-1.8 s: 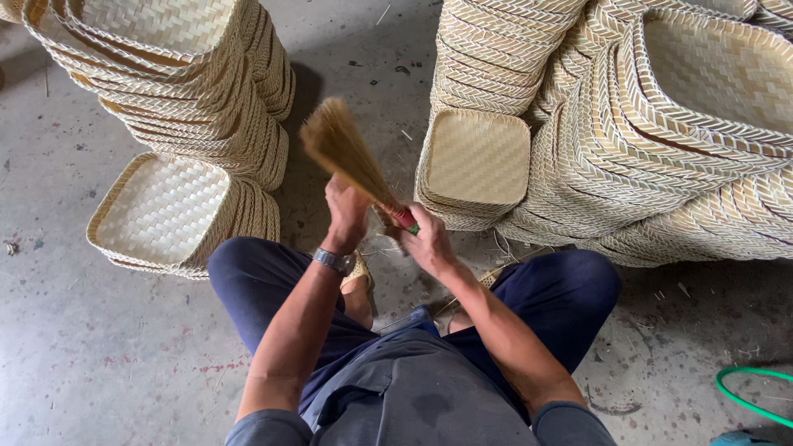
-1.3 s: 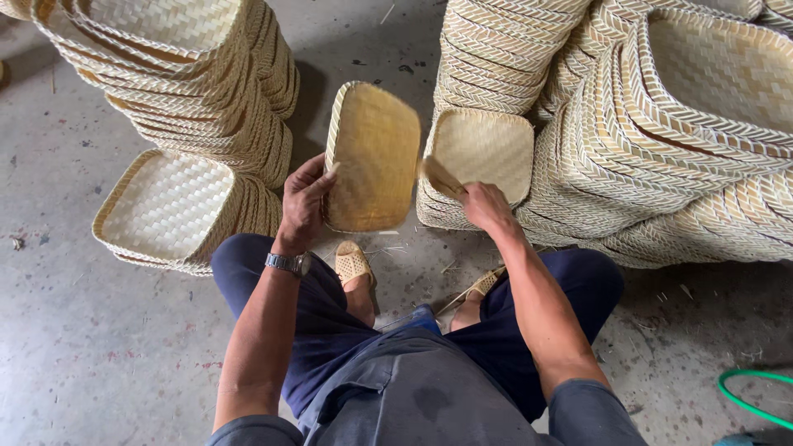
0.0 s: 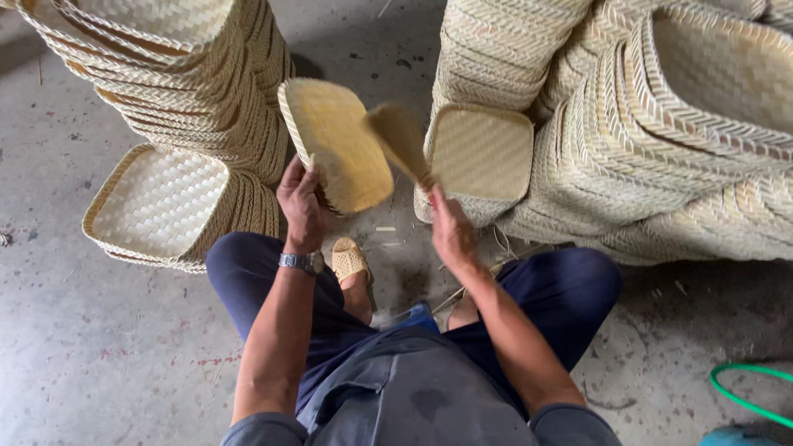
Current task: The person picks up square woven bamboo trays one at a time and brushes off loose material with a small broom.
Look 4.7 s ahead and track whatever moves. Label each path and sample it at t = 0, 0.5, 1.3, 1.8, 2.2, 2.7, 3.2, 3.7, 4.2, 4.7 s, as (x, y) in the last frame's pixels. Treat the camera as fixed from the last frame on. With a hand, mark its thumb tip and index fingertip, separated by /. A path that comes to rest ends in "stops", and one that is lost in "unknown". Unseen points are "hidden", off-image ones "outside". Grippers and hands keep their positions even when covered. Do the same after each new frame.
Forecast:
small straw broom with red handle: (404, 149) (486, 130) (450, 150) (453, 154) (443, 161) (413, 185) (411, 188) (418, 190) (309, 141) (374, 86)
square woven bamboo tray: (336, 145) (422, 145) (490, 146) (499, 142) (482, 145) stops
square woven bamboo tray: (157, 201) (157, 201) (157, 201) (157, 201) (157, 201) (157, 201) (171, 196) (117, 216) (301, 142) (356, 132)
left hand: (313, 162)/(311, 145) (412, 199)/(423, 191) (467, 210)/(476, 195) (459, 203)/(469, 193) (240, 186)/(230, 178) (180, 239)/(163, 258) (183, 242)/(177, 249) (105, 266)/(111, 266) (223, 183)/(212, 165) (290, 169)/(283, 151)
right hand: (435, 211)/(437, 184) (507, 204)/(520, 178) (484, 216)/(491, 185) (485, 215)/(490, 186) (473, 218)/(477, 193) (452, 223)/(448, 201) (455, 229)/(452, 205) (462, 232)/(460, 209) (399, 185)/(389, 165) (411, 157)/(406, 146)

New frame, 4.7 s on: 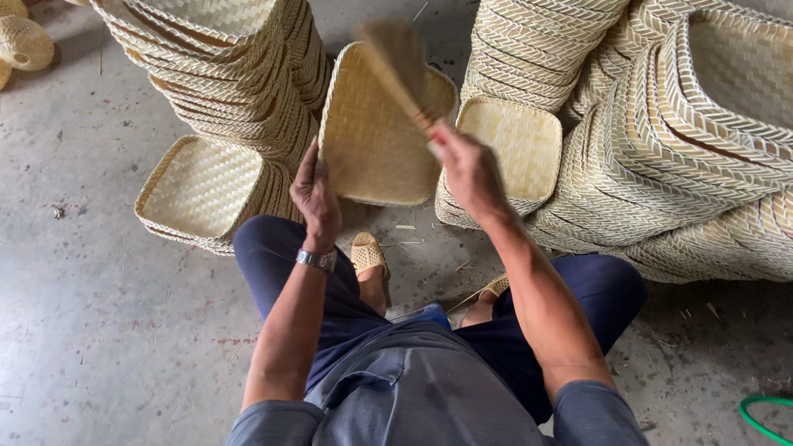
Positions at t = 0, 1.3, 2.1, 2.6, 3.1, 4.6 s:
small straw broom with red handle: (404, 82) (504, 74) (468, 160) (455, 107) (594, 73) (502, 144)
square woven bamboo tray: (384, 126) (408, 169) (390, 152) (364, 139) (355, 135) (508, 151)
left hand: (316, 161)/(311, 142) (359, 161)/(349, 148) (353, 166)/(359, 147) (327, 152)/(331, 133) (324, 158)/(323, 142) (484, 211)/(495, 199)
right hand: (436, 153)/(432, 143) (467, 162)/(484, 155) (478, 173)/(475, 168) (476, 169)/(469, 163) (495, 169)/(510, 153) (525, 217)/(539, 194)

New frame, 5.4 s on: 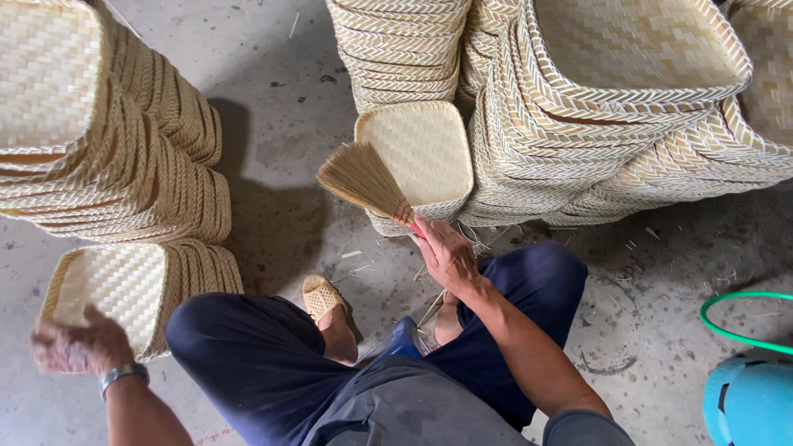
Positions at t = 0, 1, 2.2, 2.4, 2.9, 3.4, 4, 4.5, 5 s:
small straw broom with red handle: (370, 188) (359, 218) (301, 252) (279, 138) (319, 161) (414, 86) (272, 173) (318, 155) (278, 203)
square woven bamboo tray: (105, 297) (80, 325) (273, 176) (301, 182) (322, 188) (325, 201) (326, 237) (290, 192) (260, 194)
left hand: (100, 303)/(45, 314) (54, 382)/(54, 380) (216, 225)/(205, 206) (246, 224)/(236, 208) (258, 219)/(255, 203) (231, 217)/(232, 205) (299, 198)/(296, 190) (240, 228)/(242, 206) (212, 234)/(210, 211)
right hand: (418, 240)/(419, 215) (409, 253)/(407, 231) (356, 250)/(347, 240) (343, 200)/(339, 185) (370, 206)/(367, 202) (408, 175)/(416, 167) (326, 241)/(336, 225) (376, 202)/(369, 187) (357, 211)/(348, 201)

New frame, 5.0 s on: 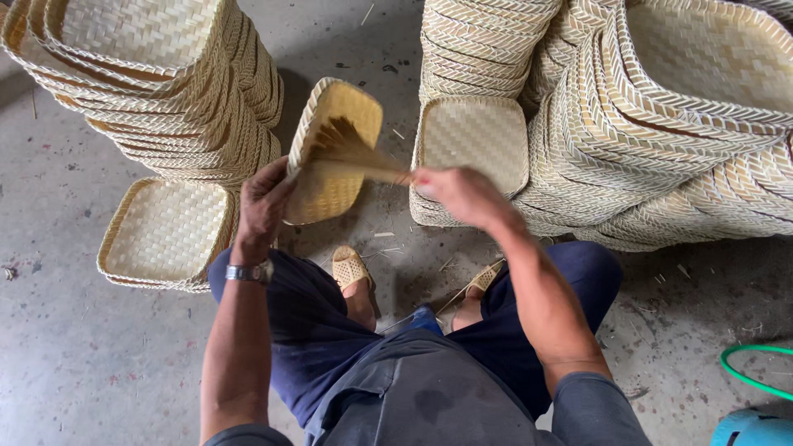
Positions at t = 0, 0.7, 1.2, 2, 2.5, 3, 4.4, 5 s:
small straw broom with red handle: (356, 159) (357, 117) (404, 245) (420, 246) (419, 250) (411, 254) (406, 251) (347, 140)
square woven bamboo tray: (332, 151) (320, 125) (406, 105) (480, 133) stops
square woven bamboo tray: (166, 229) (166, 229) (166, 229) (166, 229) (166, 229) (166, 229) (129, 204) (293, 140)
left hand: (291, 175)/(294, 154) (304, 156)/(301, 135) (405, 176)/(415, 167) (454, 186)/(470, 181) (438, 169)/(412, 148) (297, 162)/(287, 148) (80, 271)/(92, 270) (212, 169)/(207, 152)
right hand: (428, 179)/(418, 170) (410, 199)/(408, 189) (440, 265)/(436, 257) (443, 270)/(445, 264) (443, 274)/(446, 264) (441, 275)/(443, 266) (441, 267)/(436, 252) (381, 177)/(386, 178)

